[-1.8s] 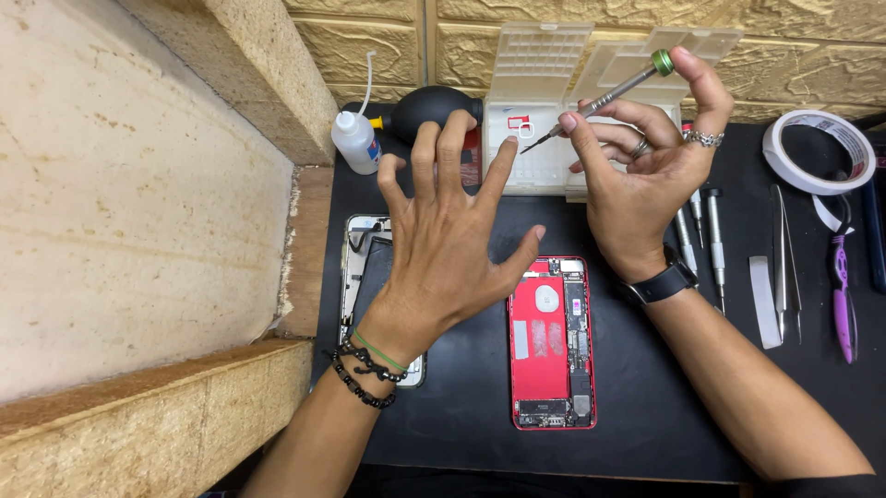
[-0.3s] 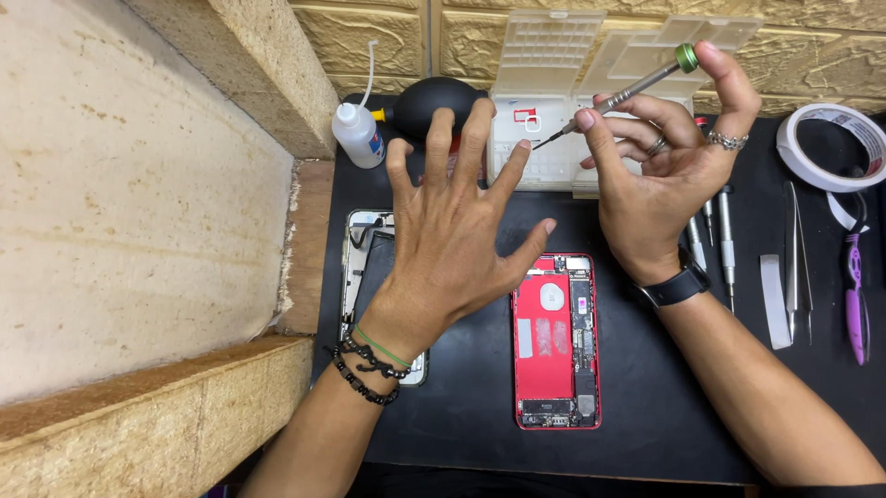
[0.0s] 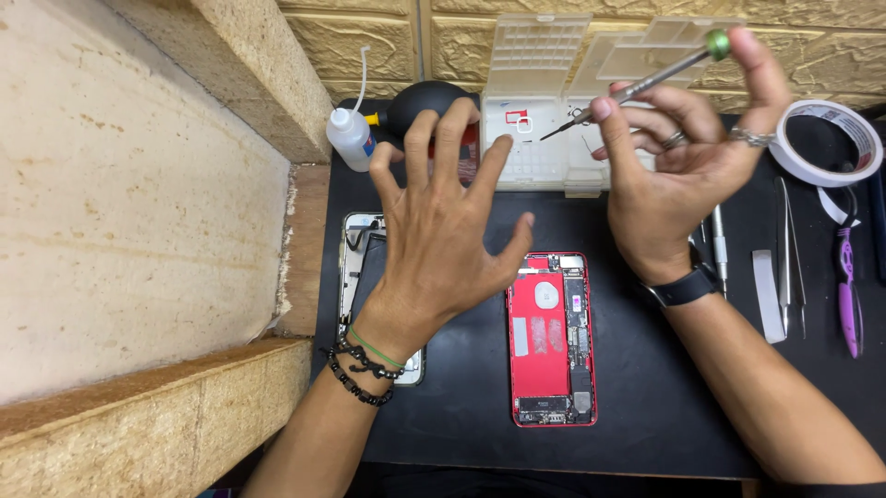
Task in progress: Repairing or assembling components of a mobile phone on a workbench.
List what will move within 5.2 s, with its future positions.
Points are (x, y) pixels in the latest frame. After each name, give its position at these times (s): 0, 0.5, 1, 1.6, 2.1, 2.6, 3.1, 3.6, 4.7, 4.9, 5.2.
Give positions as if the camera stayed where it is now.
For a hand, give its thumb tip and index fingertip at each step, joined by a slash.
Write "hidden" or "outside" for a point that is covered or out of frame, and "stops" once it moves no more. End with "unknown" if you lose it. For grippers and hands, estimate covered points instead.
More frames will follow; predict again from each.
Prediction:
green-capped precision screwdriver: (634, 89) (731, 168) (694, 266) (687, 264) (687, 263) (687, 267) (687, 267) (674, 261) (638, 246) (650, 239) (683, 239)
left hand: (527, 218)/(505, 139) (516, 218)/(495, 234) (556, 315)/(533, 264) (537, 280)/(524, 266) (540, 280)/(518, 269) (543, 280)/(515, 270) (536, 278)/(513, 271) (536, 278)/(513, 269) (515, 277)/(514, 265) (521, 276)/(513, 268) (528, 275)/(516, 265)
right hand: (606, 93)/(737, 43) (670, 175)/(883, 110) (663, 265)/(764, 251) (660, 267)/(738, 258) (661, 269)/(730, 259) (660, 271)/(764, 255) (661, 270)/(764, 259) (646, 268)/(746, 252) (616, 247)/(713, 208) (629, 243)/(713, 194) (666, 248)/(711, 188)

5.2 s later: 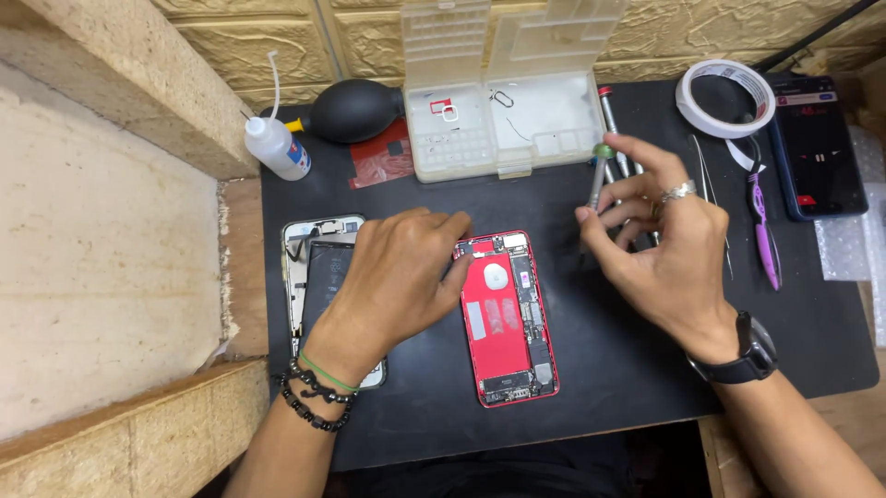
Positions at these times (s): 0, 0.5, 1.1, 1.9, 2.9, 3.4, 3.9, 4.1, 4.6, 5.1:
green-capped precision screwdriver: (594, 198) (568, 244) (567, 250) (582, 233) stops
red-capped precision screwdriver: (615, 138) (615, 138) (615, 138) (615, 138) (615, 138) (615, 138) (620, 133) (633, 133) (643, 147) (625, 158)
right hand: (582, 209)/(610, 145) (564, 241)/(561, 187) (563, 239)/(554, 194) (583, 212)/(593, 167) (648, 151)/(667, 128) (618, 142)/(617, 108) (615, 120)/(628, 119) (626, 120)/(641, 80) (640, 134)/(655, 90) (630, 146)/(651, 68)

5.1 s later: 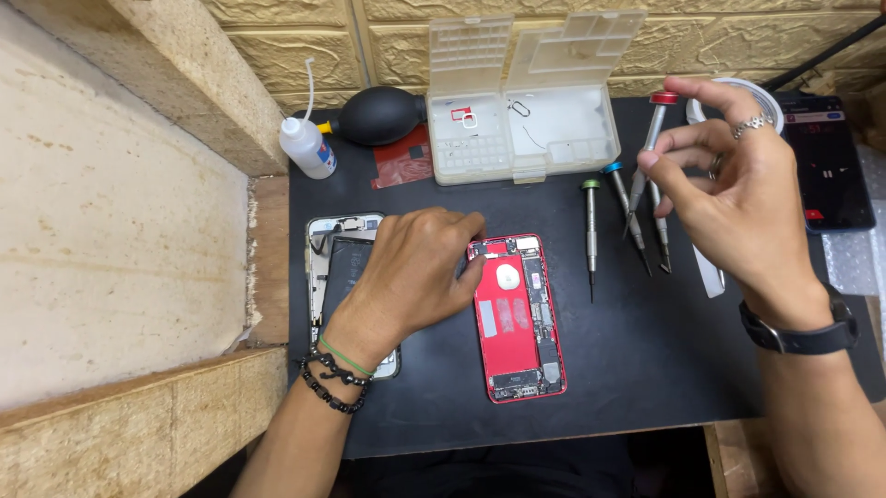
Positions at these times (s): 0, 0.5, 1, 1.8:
right hand: (647, 157)/(669, 84) (647, 166)/(643, 119) (644, 161)/(642, 120) (640, 223)/(641, 169)

